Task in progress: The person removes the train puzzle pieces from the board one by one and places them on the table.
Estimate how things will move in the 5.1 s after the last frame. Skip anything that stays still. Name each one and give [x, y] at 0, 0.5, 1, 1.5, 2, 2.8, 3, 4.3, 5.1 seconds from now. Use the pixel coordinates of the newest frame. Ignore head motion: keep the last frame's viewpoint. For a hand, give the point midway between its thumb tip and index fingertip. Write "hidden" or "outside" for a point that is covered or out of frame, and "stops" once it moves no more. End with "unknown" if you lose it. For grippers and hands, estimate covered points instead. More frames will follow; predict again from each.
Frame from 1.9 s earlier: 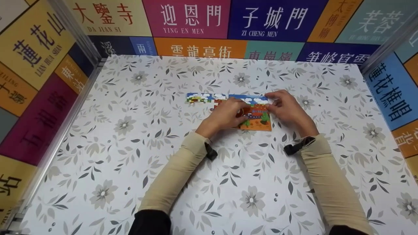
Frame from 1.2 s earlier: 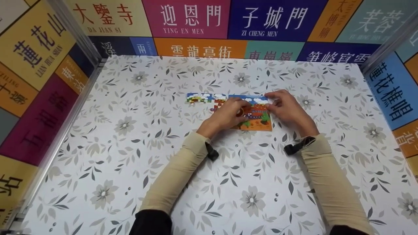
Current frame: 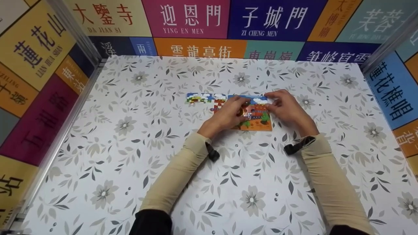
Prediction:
red and blue train-body puzzle piece: [250, 112] [249, 111] [249, 111] [245, 110] [236, 109] [220, 106] [214, 106] [205, 109] [204, 109]
left hand: [254, 106] [253, 104] [253, 104] [248, 100] [237, 100] [221, 99] [216, 100] [207, 107] [213, 105]

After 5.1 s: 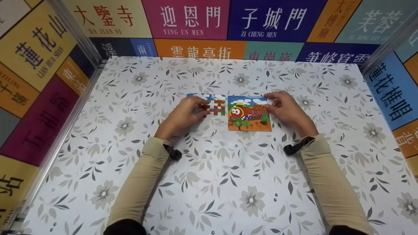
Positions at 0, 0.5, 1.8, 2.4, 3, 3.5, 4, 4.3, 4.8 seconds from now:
train-face puzzle piece: [235, 112] [235, 112] [236, 112] [236, 111] [236, 111] [231, 108] [222, 106] [215, 103] [204, 103]
left hand: [212, 106] [226, 106] [241, 108] [242, 109] [242, 109] [235, 105] [225, 103] [216, 100] [205, 100]

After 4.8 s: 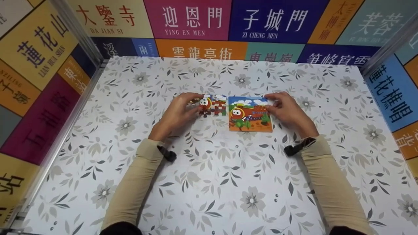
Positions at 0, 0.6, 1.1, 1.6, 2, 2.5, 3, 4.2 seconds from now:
train-face puzzle piece: [205, 103] [195, 107] [194, 109] stops
left hand: [206, 100] [197, 105] [195, 108] [194, 106] [196, 105] [222, 109] [249, 120] [267, 123]

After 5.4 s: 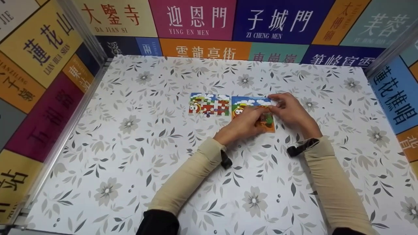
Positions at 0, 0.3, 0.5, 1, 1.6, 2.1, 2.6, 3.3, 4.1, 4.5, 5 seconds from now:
orange corner puzzle piece with cactus: [268, 125] [268, 125] [265, 122] [250, 114] [230, 117] [223, 122] stops
left hand: [272, 117] [274, 120] [273, 118] [253, 109] [233, 112] [228, 121] [229, 121] [252, 120] [259, 117] stops

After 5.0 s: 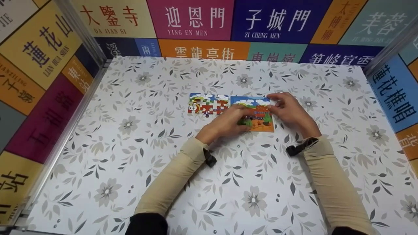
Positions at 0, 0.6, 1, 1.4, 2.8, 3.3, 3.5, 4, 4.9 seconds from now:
orange edge puzzle piece with rocks: [255, 123] [250, 121] [237, 117] [223, 116] [209, 122] stops
left hand: [258, 119] [252, 116] [239, 112] [227, 112] [211, 120] [210, 120] [214, 117] [225, 113] [245, 120]

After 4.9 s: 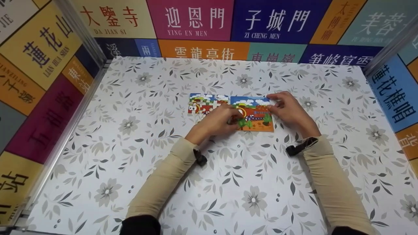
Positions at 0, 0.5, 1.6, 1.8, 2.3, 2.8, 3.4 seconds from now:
corner puzzle piece with green plant: [240, 124] [240, 123] [239, 123] [238, 122] [223, 115] [204, 116] [194, 122]
left hand: [245, 120] [245, 119] [245, 118] [244, 117] [228, 109] [206, 110] [197, 119]

